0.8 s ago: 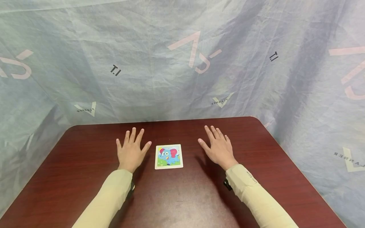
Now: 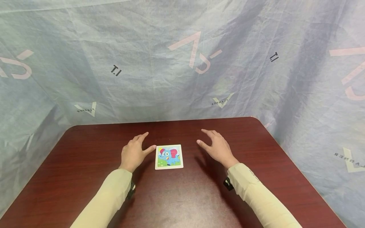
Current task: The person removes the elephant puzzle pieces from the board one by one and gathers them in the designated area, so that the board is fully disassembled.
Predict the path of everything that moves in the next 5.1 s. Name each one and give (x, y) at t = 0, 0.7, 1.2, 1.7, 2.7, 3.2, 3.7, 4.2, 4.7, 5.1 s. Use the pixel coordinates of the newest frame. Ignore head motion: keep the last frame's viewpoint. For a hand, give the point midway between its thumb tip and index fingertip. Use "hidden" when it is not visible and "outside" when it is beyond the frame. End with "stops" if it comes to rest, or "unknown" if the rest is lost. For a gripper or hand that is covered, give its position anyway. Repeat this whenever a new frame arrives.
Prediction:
left hand: (153, 140) (158, 144) (163, 149) (166, 151) (168, 155) stops
right hand: (202, 135) (193, 138) (189, 141) (187, 142) (183, 145) (181, 146) (180, 148) (179, 149) stops

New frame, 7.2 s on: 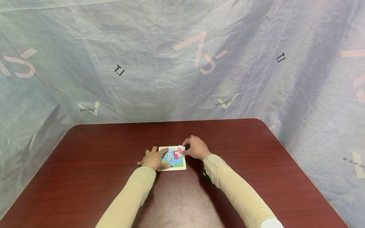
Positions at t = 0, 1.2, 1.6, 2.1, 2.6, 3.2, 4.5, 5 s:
white and pink corner puzzle piece: (181, 149) (185, 149) (190, 149) (193, 149) (193, 150) (192, 150) hidden hidden
right hand: (184, 151) (189, 149) (195, 149) (198, 149) (197, 150) (196, 149) (184, 155) (182, 157)

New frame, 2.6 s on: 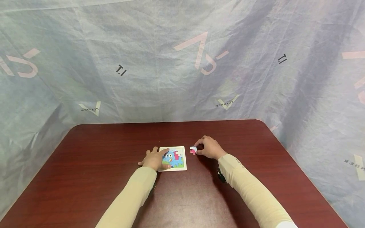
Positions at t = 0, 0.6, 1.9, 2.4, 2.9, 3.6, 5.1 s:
right hand: (198, 150) (196, 149) (185, 156) (183, 157) (183, 158) (183, 159) (186, 157)

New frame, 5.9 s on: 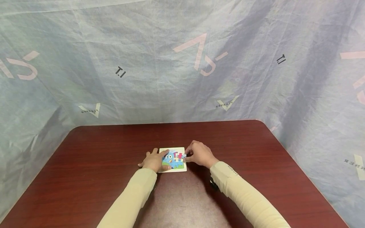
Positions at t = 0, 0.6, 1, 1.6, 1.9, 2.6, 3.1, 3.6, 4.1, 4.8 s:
pink and blue edge puzzle piece: (182, 156) (187, 152) (193, 150) (202, 148) stops
right hand: (186, 158) (191, 153) (199, 151) (207, 150) (209, 150) (208, 150) (204, 150) (199, 152) (195, 155) (186, 160)

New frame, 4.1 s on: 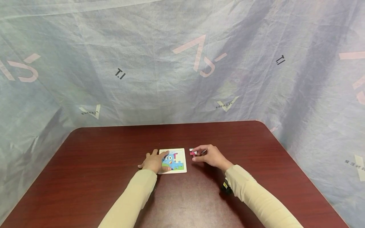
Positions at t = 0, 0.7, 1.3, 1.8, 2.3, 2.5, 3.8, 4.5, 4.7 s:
right hand: (194, 156) (186, 161) (183, 163) stops

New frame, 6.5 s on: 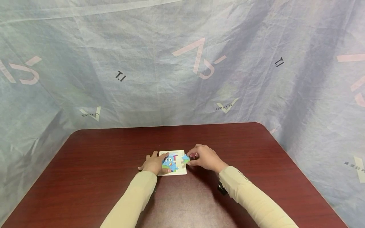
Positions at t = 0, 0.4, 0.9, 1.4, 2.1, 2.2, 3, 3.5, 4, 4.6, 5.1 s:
blue and green corner puzzle piece: (186, 159) (191, 156) (196, 154) (204, 152) (214, 150) (214, 151) stops
right hand: (189, 161) (194, 158) (200, 156) (208, 153) (217, 151) (218, 152) (219, 154) (214, 152) (204, 154) (192, 154) (185, 155)

